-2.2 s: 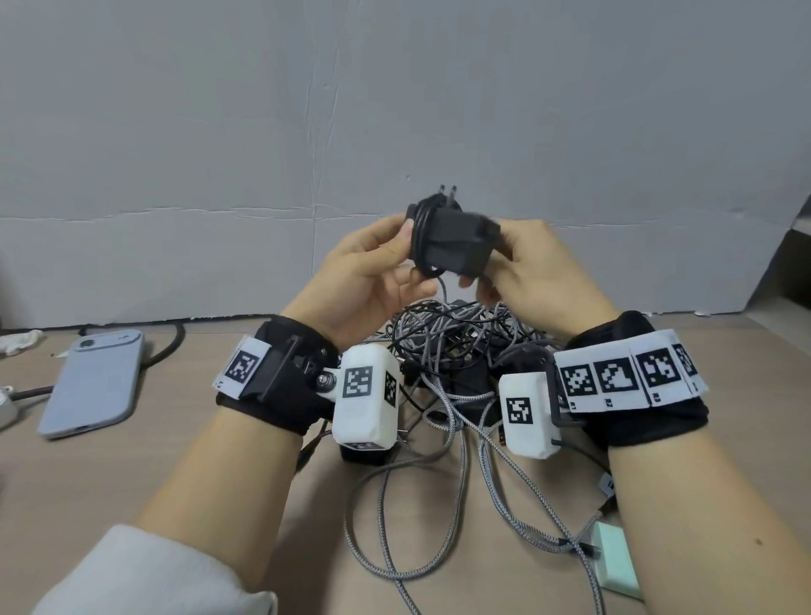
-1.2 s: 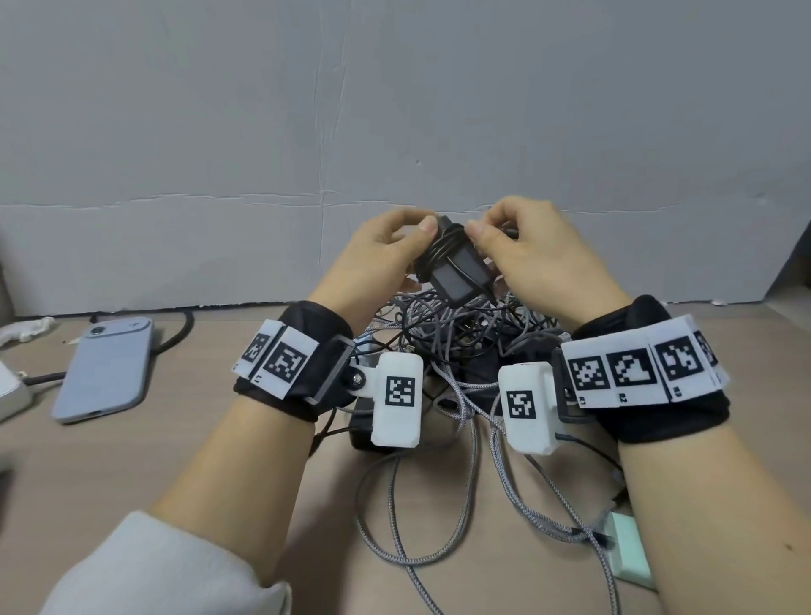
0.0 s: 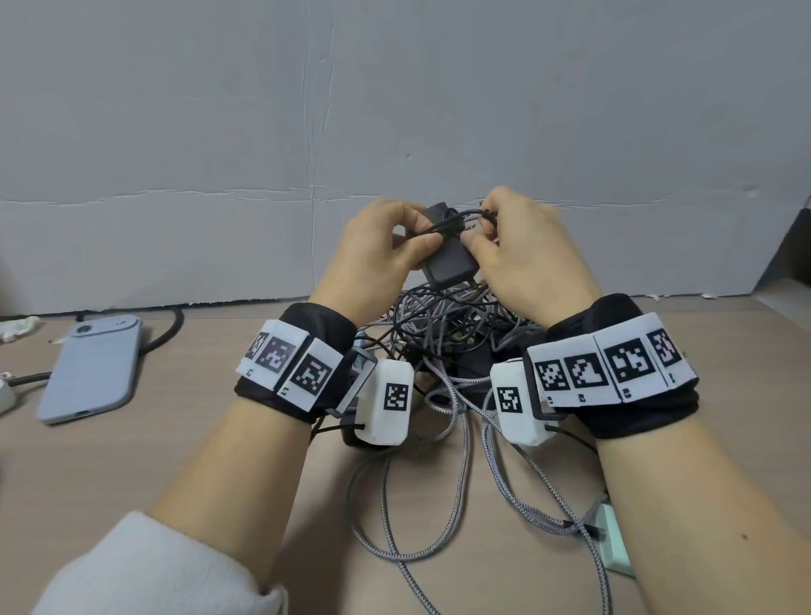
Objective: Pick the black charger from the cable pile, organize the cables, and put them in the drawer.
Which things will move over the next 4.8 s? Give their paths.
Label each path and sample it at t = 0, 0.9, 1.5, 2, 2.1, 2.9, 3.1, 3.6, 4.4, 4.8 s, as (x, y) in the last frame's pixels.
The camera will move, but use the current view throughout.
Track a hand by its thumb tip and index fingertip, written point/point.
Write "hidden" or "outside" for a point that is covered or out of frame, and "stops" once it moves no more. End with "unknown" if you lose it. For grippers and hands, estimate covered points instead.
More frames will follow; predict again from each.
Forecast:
black charger with wrapped cord: (446, 247) (424, 266) (440, 296) (441, 291) (440, 288) (421, 249) (423, 253) (423, 251) (426, 242) (439, 262)
left hand: (434, 238)/(428, 242) (418, 247)/(417, 254) (438, 271)/(436, 273) (439, 259)/(441, 259) (440, 254)/(445, 256) (415, 213)/(416, 223) (418, 221)/(422, 228) (428, 221)/(418, 225) (419, 224)/(415, 195) (418, 222)/(425, 229)
right hand: (467, 225)/(476, 227) (463, 227)/(466, 239) (462, 216)/(460, 211) (449, 237)/(464, 242) (454, 237)/(468, 243) (436, 250)/(447, 234) (416, 270)/(445, 253) (453, 249)/(463, 275) (468, 213)/(466, 225) (464, 220)/(459, 227)

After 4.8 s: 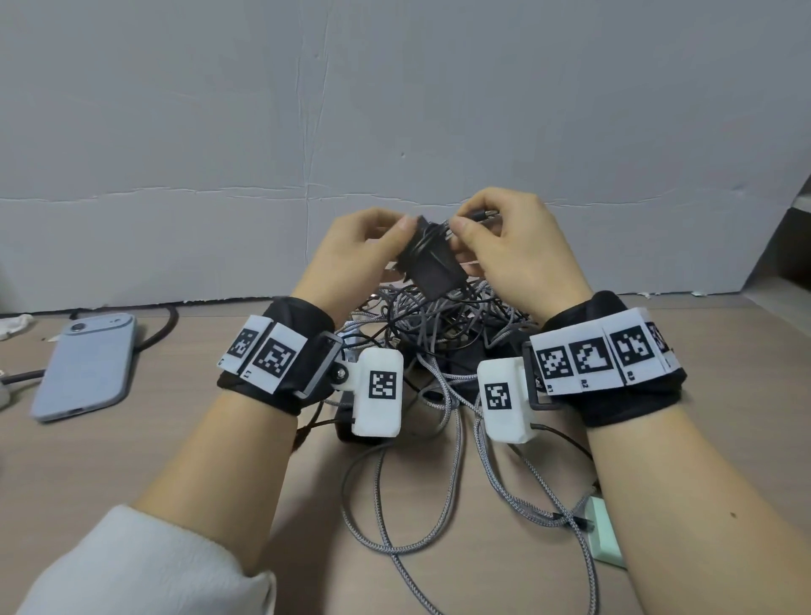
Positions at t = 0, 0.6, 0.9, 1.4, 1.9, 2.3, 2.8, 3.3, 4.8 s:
black charger with wrapped cord: (432, 260) (440, 280) (451, 269) (449, 234) (595, 228) outside hidden outside outside
left hand: (412, 220)/(418, 227) (415, 256)/(437, 238) (422, 253)/(439, 225) (419, 200)/(434, 221) (566, 222)/(567, 234) outside outside outside outside
right hand: (457, 218)/(452, 225) (451, 227)/(462, 240) (453, 213)/(454, 229) (431, 229)/(454, 198) (559, 256)/(563, 201) outside unknown

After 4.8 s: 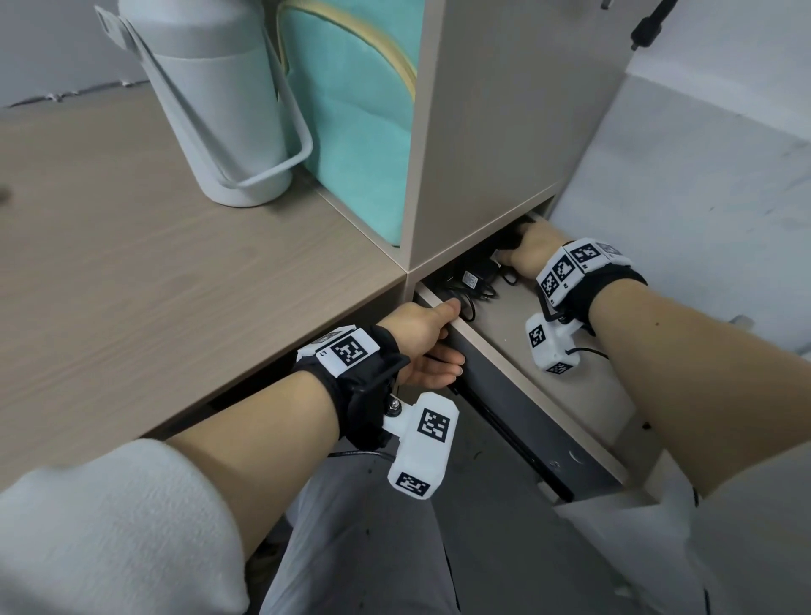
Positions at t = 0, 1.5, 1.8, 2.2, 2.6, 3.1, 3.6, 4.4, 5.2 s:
left hand: (460, 298)/(446, 333) outside outside outside outside unknown
right hand: (497, 251)/(512, 245) outside outside outside outside unknown

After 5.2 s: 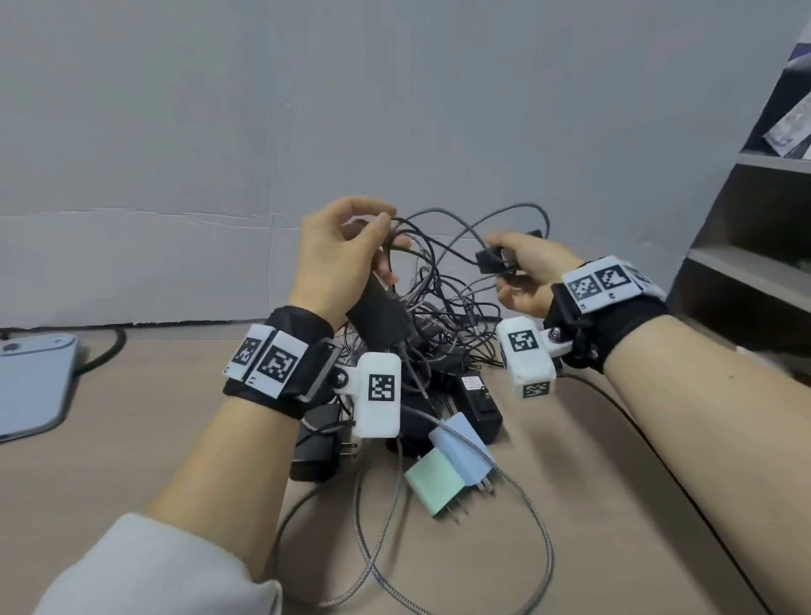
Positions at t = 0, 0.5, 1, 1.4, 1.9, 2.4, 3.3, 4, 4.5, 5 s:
black charger with thin cord: (378, 313) (331, 330) (380, 258) (382, 283) (384, 310) (365, 313) (416, 286) (370, 276) (407, 237) (397, 187)
tangled pile of cables and chargers: (428, 349) (415, 359) (413, 368) (407, 368) (459, 315) (452, 345) (470, 371) stops
rounded black power adapter: (507, 254) (480, 318) hidden hidden hidden hidden hidden hidden hidden hidden
left hand: (384, 220)/(390, 219) (360, 271)/(353, 257) (421, 165)/(417, 175) (412, 338)/(406, 300) (437, 271)/(446, 263) (400, 273)/(408, 267) (469, 221)/(463, 250) (396, 222)/(395, 238) (434, 145)/(437, 162) (424, 70)/(423, 89)
right hand: (484, 244)/(491, 259) (488, 283)/(507, 278) (434, 289)/(424, 290) (454, 333)/(459, 327) (504, 169)/(513, 170) (483, 245)/(504, 250) (495, 200)/(498, 171) (454, 257)/(459, 267) (470, 265)/(477, 263) (467, 252)/(470, 270)

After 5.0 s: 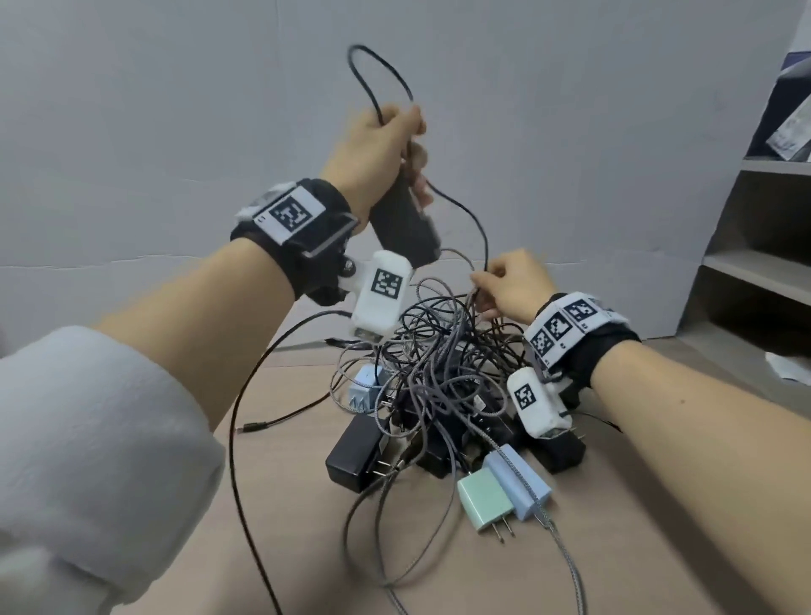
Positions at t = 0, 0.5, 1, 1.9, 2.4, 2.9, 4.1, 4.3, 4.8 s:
black charger with thin cord: (404, 222) (454, 316) (411, 297) (430, 319) (417, 328) (385, 340) (465, 273) (480, 278) (471, 317)
left hand: (420, 123)/(420, 140) (525, 272)/(512, 277) (437, 239)/(444, 250) (490, 266)/(481, 284) (445, 274)/(452, 290) (414, 304)/(423, 315) (517, 209)/(512, 216) (539, 220)/(534, 229) (489, 231)/(495, 256)
right hand: (474, 275)/(478, 292) (518, 144)/(520, 167) (470, 317)/(470, 315) (479, 212)/(480, 231) (499, 299)/(486, 298) (431, 326)/(432, 327) (629, 265)/(627, 278) (577, 213)/(566, 228) (489, 251)/(506, 265)

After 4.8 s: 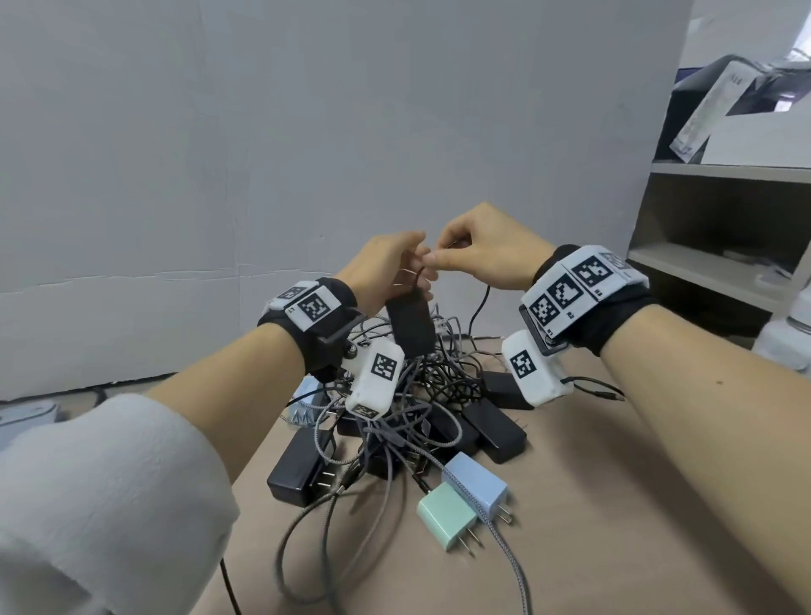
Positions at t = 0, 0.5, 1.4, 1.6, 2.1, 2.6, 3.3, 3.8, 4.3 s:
black charger with thin cord: (411, 320) (417, 298) (304, 297) (307, 289) (349, 316) (330, 319) (366, 341) (368, 341) (372, 335)
left hand: (423, 237)/(428, 261) (412, 259)/(451, 310) (311, 291)/(295, 280) (315, 295)/(300, 272) (377, 341)/(367, 302) (345, 328)/(331, 302) (356, 323)/(370, 313) (356, 336)/(370, 309) (348, 332)/(359, 305)
right hand: (422, 256)/(439, 268) (421, 218)/(428, 223) (407, 274)/(403, 281) (403, 318)/(405, 332) (360, 317)/(374, 338) (393, 305)/(388, 312) (373, 289)/(381, 291) (380, 280)/(386, 286) (383, 287)/(391, 298)

